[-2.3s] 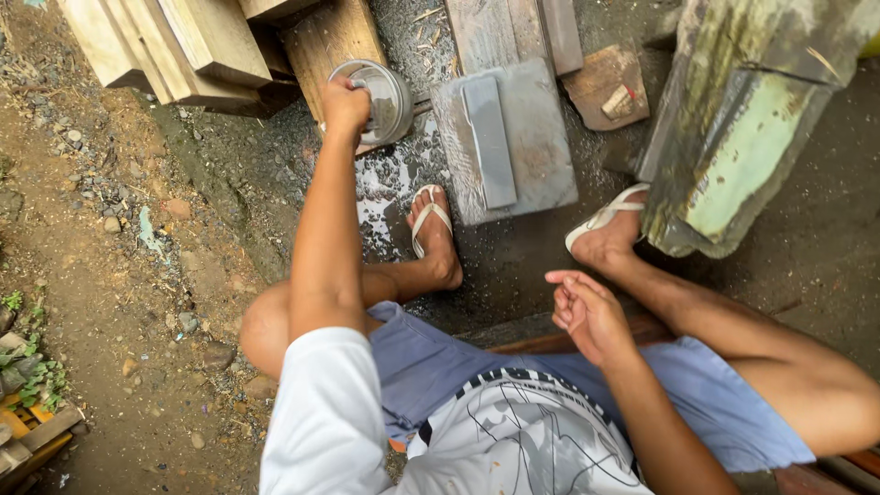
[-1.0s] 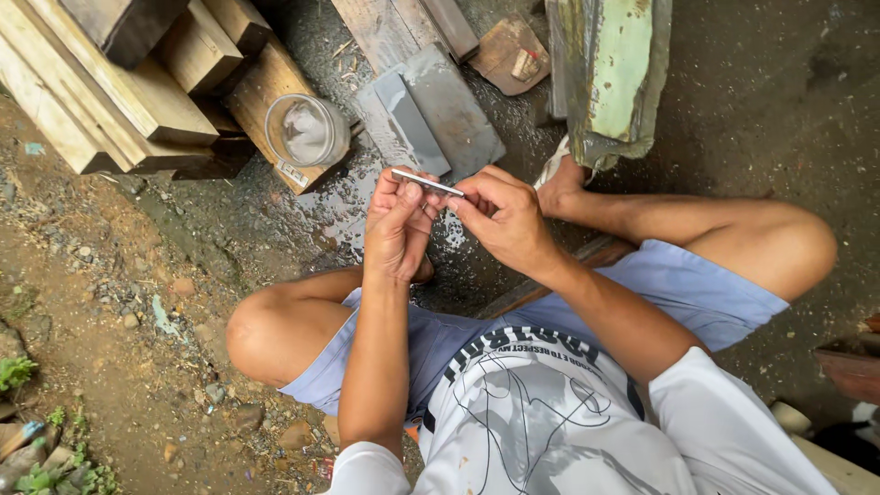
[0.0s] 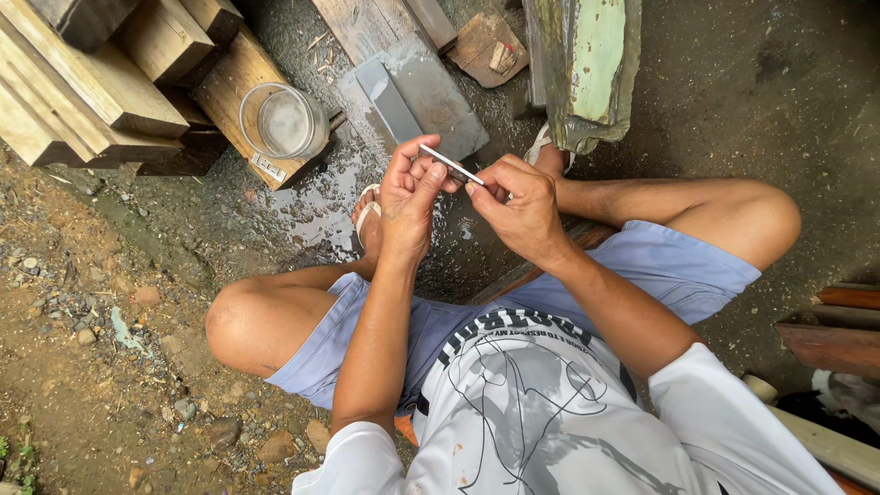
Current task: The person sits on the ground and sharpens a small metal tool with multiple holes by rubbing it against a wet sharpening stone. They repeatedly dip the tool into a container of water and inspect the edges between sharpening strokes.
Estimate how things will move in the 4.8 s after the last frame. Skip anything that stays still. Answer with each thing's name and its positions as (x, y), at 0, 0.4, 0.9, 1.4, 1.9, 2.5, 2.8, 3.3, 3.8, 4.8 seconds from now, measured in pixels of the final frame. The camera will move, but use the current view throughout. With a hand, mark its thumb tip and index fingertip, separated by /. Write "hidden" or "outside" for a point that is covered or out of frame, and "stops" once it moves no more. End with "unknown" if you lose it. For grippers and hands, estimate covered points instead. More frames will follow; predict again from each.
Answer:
small slotted metal blade: (452, 165) (457, 165) (454, 169) (451, 172) (454, 174) (454, 180) (455, 182) (457, 183) (458, 183) (482, 179)
left hand: (441, 167)/(435, 140) (440, 167)/(437, 134) (462, 164)/(442, 148) (460, 162)/(444, 150) (466, 166)/(451, 153) (460, 173)/(449, 156) (479, 183)/(450, 152) (482, 185)/(456, 152) (483, 186)/(455, 153) (450, 163)/(470, 161)
right hand: (471, 188)/(476, 188) (475, 185)/(478, 183) (473, 189)/(479, 189) (470, 192)/(476, 191) (474, 192)/(476, 189) (478, 197)/(478, 186) (479, 199)/(485, 193) (480, 204)/(485, 195) (481, 205)/(485, 196) (494, 188)/(496, 180)

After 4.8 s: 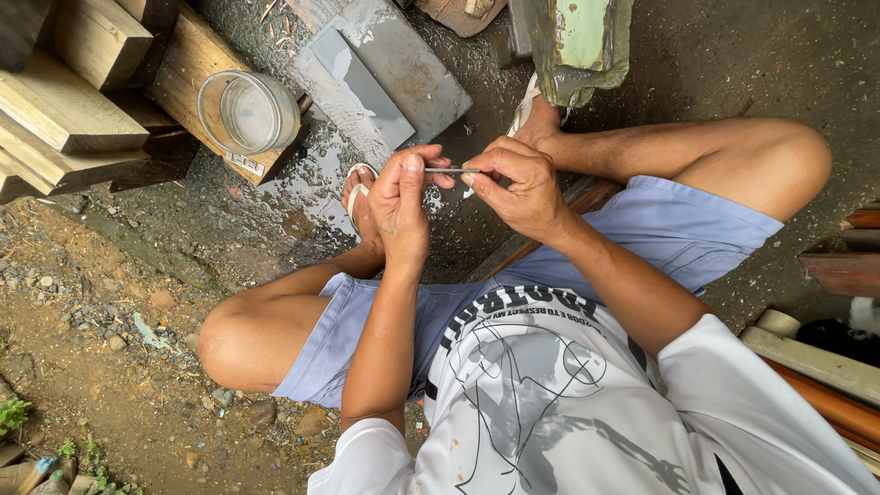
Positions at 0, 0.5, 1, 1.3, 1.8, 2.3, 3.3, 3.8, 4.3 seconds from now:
small slotted metal blade: (452, 170) (449, 167) (441, 168) (440, 170) (441, 170) (452, 177) (520, 214) (485, 200) (466, 186)
left hand: (413, 160)/(437, 152) (409, 154)/(437, 150) (431, 155)/(438, 152) (435, 157)/(438, 153) (436, 156)/(439, 154) (451, 171)/(449, 165) (508, 224)/(505, 210) (475, 208)/(471, 195) (460, 197)/(456, 184)
right hand: (468, 177)/(469, 169) (466, 176)/(470, 172) (465, 180)/(469, 176) (464, 182)/(469, 178) (464, 184)/(470, 181) (477, 188)/(481, 181) (550, 222)/(550, 213) (515, 201)/(517, 193) (497, 184)/(496, 174)

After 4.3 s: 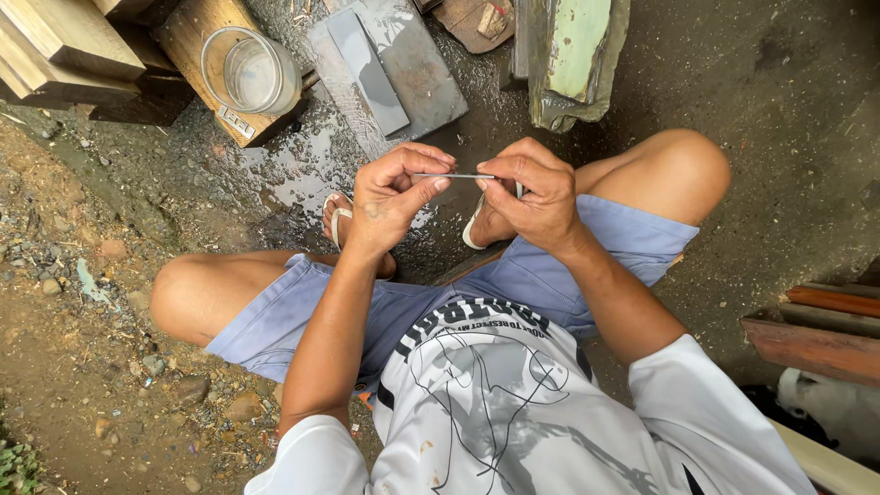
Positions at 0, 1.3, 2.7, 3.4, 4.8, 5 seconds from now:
small slotted metal blade: (454, 176) (477, 160) (471, 202) (450, 212) stops
left hand: (446, 186)/(444, 172) (450, 185)/(456, 174) (442, 207)/(446, 200) (442, 223)/(440, 210) (474, 207)/(446, 207) (456, 192)/(442, 199)
right hand: (483, 181)/(484, 170) (496, 165)/(486, 138) (502, 203)/(496, 187) (488, 221)/(485, 217) stops

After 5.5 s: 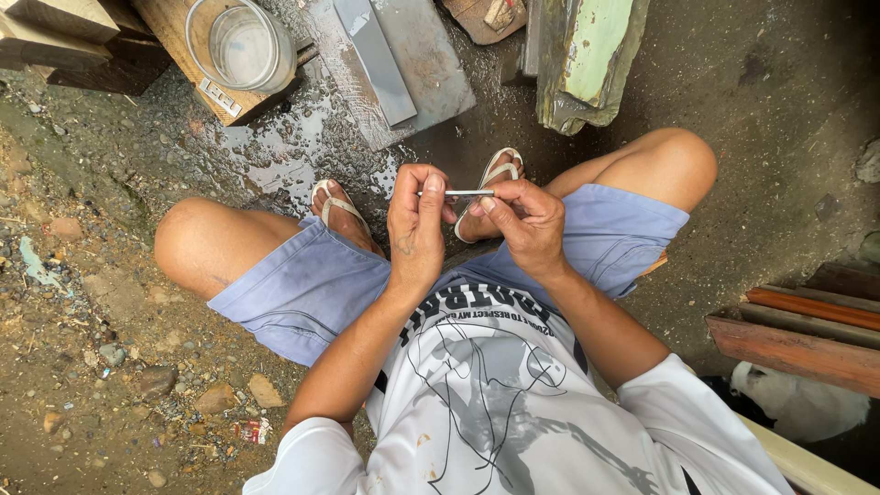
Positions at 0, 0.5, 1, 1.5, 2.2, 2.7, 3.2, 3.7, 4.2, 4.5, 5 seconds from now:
small slotted metal blade: (455, 193) (454, 195) (453, 199) (453, 200) (455, 203) (457, 209) (466, 205) (475, 202) (479, 208) (483, 211) (484, 212)
left hand: (434, 179)/(444, 186) (456, 201)/(442, 192) (454, 201)/(442, 198) (456, 203)/(443, 201) (455, 208)/(446, 201) (452, 211)/(447, 201) (459, 221)/(443, 169) (464, 234)/(471, 222) (489, 233)/(483, 220) (483, 246)/(482, 225) (493, 241)/(485, 225)
right hand: (488, 201)/(484, 200) (487, 201)/(483, 198) (485, 201)/(480, 196) (485, 198)/(479, 191) (488, 204)/(484, 202) (491, 224)/(491, 220) (497, 231)/(498, 219) (496, 228)/(506, 220) (503, 235)/(511, 231) stops

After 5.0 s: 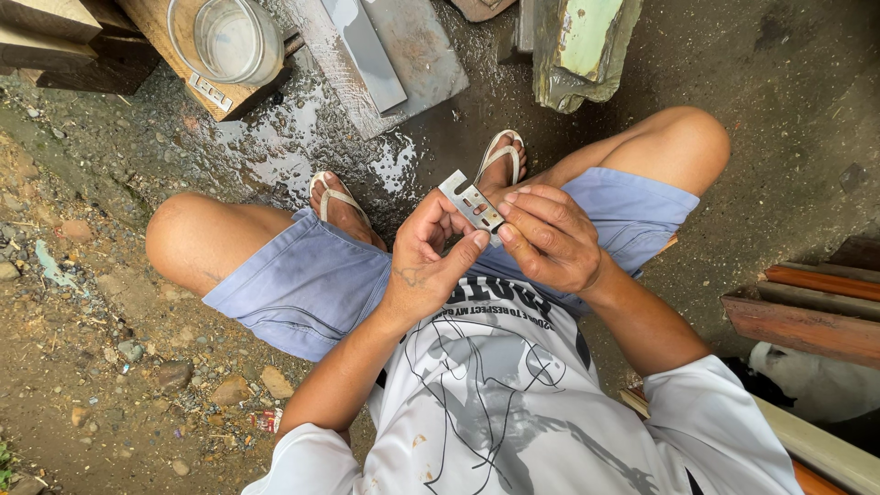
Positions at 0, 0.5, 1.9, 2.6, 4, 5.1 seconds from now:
small slotted metal blade: (474, 206) (478, 209) (569, 232) (608, 58) (617, 40) (604, 60)
left hand: (485, 235)/(476, 219) (473, 247)/(471, 227) (559, 209)/(568, 199) (554, 117)/(543, 56) (575, 100)/(570, 53) (577, 86)/(576, 38)
right hand: (497, 234)/(503, 230) (510, 229)/(511, 226) (599, 258)/(560, 234) (599, 84)/(619, 54) (611, 70)/(625, 45) (617, 53)/(630, 29)

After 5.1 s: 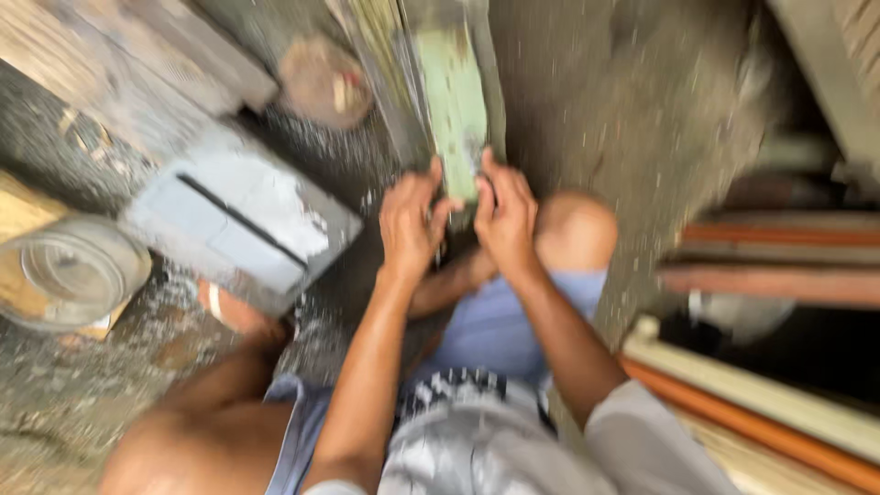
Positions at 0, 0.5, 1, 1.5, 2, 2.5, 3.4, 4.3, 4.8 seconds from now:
small slotted metal blade: (474, 154) (473, 151) (472, 148) (472, 158) (473, 167) (472, 152) (471, 125) (480, 157) (447, 98)
left hand: (459, 188)/(439, 149) (454, 193)/(443, 169) (448, 177)/(435, 140) (454, 212)/(446, 182) (451, 186)/(437, 146) (458, 188)/(445, 156) (454, 180)/(440, 149) (456, 195)/(444, 162) (458, 189)/(441, 156)
right hand: (483, 143)/(486, 119) (481, 122)/(484, 112) (482, 132)/(483, 108) (486, 155)/(487, 141) (483, 145)/(485, 119) (479, 122)/(480, 107) (482, 130)/(481, 107) (483, 154)/(485, 131) (467, 134)/(469, 118)

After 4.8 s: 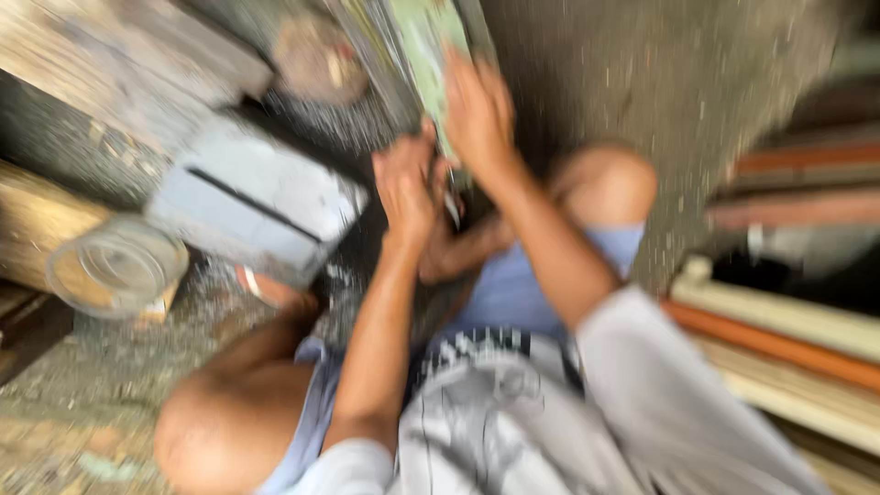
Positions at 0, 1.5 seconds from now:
left hand: (454, 156)/(430, 123) (453, 168)/(435, 142)
right hand: (460, 94)/(460, 76) (465, 114)/(465, 95)

